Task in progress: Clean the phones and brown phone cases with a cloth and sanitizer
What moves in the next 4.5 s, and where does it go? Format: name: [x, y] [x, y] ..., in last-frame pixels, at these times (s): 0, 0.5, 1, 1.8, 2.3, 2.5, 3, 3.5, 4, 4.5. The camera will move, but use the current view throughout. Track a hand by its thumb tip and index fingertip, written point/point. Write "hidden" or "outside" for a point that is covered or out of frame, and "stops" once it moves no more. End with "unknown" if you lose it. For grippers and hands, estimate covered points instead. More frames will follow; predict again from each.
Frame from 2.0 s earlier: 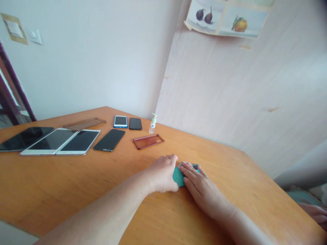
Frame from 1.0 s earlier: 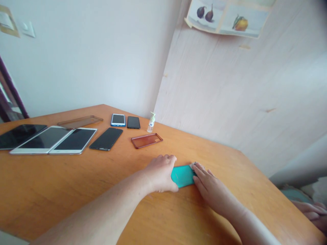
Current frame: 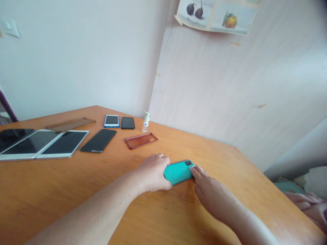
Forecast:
small white cleaning cloth: [192, 168] [192, 170] [186, 172] [183, 167] [184, 161] [173, 164] [172, 168] [170, 172] [170, 175] [175, 176]
left hand: [171, 188]/[169, 171] [170, 187]/[169, 172] [171, 187]/[171, 173] [173, 188]/[170, 172] [171, 187]/[171, 170] [171, 185]/[173, 165] [174, 186]/[172, 154] [174, 187]/[173, 156] [173, 184]/[173, 161] [172, 184]/[173, 167]
right hand: [199, 185]/[190, 169] [200, 186]/[190, 170] [194, 191]/[183, 173] [192, 182]/[181, 167] [187, 170]/[182, 162] [178, 176]/[172, 165] [173, 183]/[164, 170] [178, 187]/[169, 172] [177, 194]/[169, 176] [181, 201]/[174, 177]

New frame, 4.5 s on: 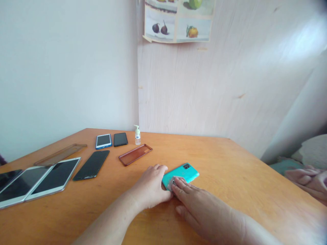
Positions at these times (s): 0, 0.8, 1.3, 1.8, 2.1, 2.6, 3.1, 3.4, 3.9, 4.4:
teal smartphone: [180, 175] [178, 177] [177, 177] [177, 177] [176, 178] [179, 175] [180, 175] [177, 179] stops
small white cleaning cloth: [172, 184] [180, 175] [177, 172] [175, 172] [179, 177] [170, 179] [168, 176] [183, 165] [180, 165] hidden
right hand: [181, 208]/[171, 185] [190, 192]/[178, 178] [187, 187]/[175, 174] [181, 185]/[172, 176] [184, 173]/[179, 173] [175, 192]/[170, 179] [171, 195]/[166, 178] [181, 174]/[183, 164] [180, 176]/[180, 165] [180, 178]/[179, 166]

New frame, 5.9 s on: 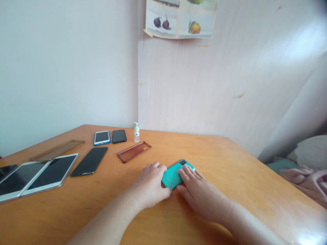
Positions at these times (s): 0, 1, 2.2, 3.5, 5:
small white cleaning cloth: hidden [180, 169] [183, 163] [181, 160] [181, 172]
left hand: [168, 189]/[166, 179] [172, 190]/[167, 184] [170, 189]/[167, 189] [175, 199]/[178, 193] [180, 203]/[176, 166]
right hand: [180, 188]/[180, 172] [182, 188]/[174, 179] [183, 177]/[180, 166] [182, 173]/[178, 162] [184, 188]/[177, 177]

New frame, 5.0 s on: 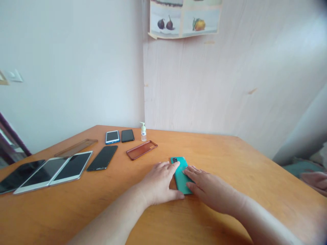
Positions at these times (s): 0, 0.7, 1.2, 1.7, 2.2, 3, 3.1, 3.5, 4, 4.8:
teal smartphone: [182, 175] [178, 173] [180, 171] [182, 167] [184, 172] [185, 175] [189, 172] [184, 174] stops
small white cleaning cloth: [186, 170] [182, 177] [185, 172] [191, 166] [194, 164] [189, 164] [188, 165] [187, 167] [185, 170] [196, 167]
left hand: [185, 200]/[181, 164] [188, 200]/[177, 170] [185, 197]/[174, 170] [176, 178]/[174, 158] [178, 184]/[174, 161] [184, 190]/[177, 161] [182, 187]/[177, 162] [182, 186]/[174, 163] [179, 186]/[173, 175] [180, 188]/[173, 176]
right hand: [189, 185]/[183, 175] [185, 194]/[175, 182] [188, 186]/[182, 174] [197, 175]/[188, 166] [197, 170]/[192, 164] [191, 175]/[188, 166] [182, 185]/[176, 173] [190, 177]/[189, 166] [189, 186]/[185, 171] [198, 178]/[196, 167]

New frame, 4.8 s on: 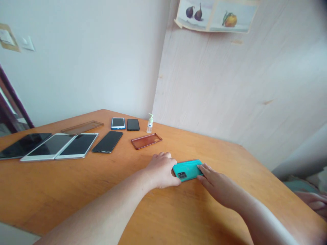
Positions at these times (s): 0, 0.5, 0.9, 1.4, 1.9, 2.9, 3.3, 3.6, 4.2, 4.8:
small white cleaning cloth: [199, 167] [200, 168] [186, 173] [184, 169] [183, 167] hidden hidden hidden [182, 167] [190, 171]
left hand: [182, 183]/[176, 171] [181, 183]/[176, 171] [180, 181]/[176, 171] [179, 180]/[176, 170] [180, 181]/[175, 171] [179, 178]/[178, 157] [184, 184]/[182, 169] [183, 183]/[183, 165] [179, 176]/[178, 162] [177, 175]/[177, 166]
right hand: [199, 177]/[198, 167] [202, 180]/[198, 168] [196, 189]/[185, 174] [195, 183]/[184, 170] [190, 178]/[180, 168] [188, 170]/[181, 162] [188, 174]/[181, 164] [192, 174]/[186, 164] [186, 182]/[179, 168] [188, 189]/[178, 171]

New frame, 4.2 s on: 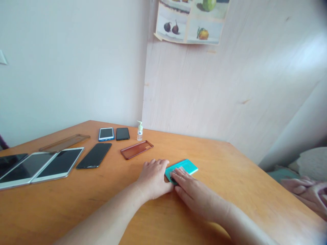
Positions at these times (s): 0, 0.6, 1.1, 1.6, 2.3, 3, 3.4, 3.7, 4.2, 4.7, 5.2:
small white cleaning cloth: [174, 173] [182, 176] [179, 176] [188, 169] [191, 162] [198, 156] [196, 158] [190, 161] [186, 164] [183, 166] [182, 167]
left hand: [171, 183]/[170, 167] [169, 182]/[169, 172] [173, 185]/[169, 174] [173, 183]/[171, 173] [175, 168]/[171, 177] [174, 170]/[170, 176] stops
right hand: [178, 187]/[171, 174] [181, 194]/[170, 177] [184, 175]/[177, 177] [193, 166]/[189, 164] [196, 165]/[190, 161] [202, 155]/[200, 154] [197, 160]/[192, 159] [193, 163]/[187, 156] [189, 165]/[183, 156] [187, 167]/[179, 158] [186, 170]/[178, 159]

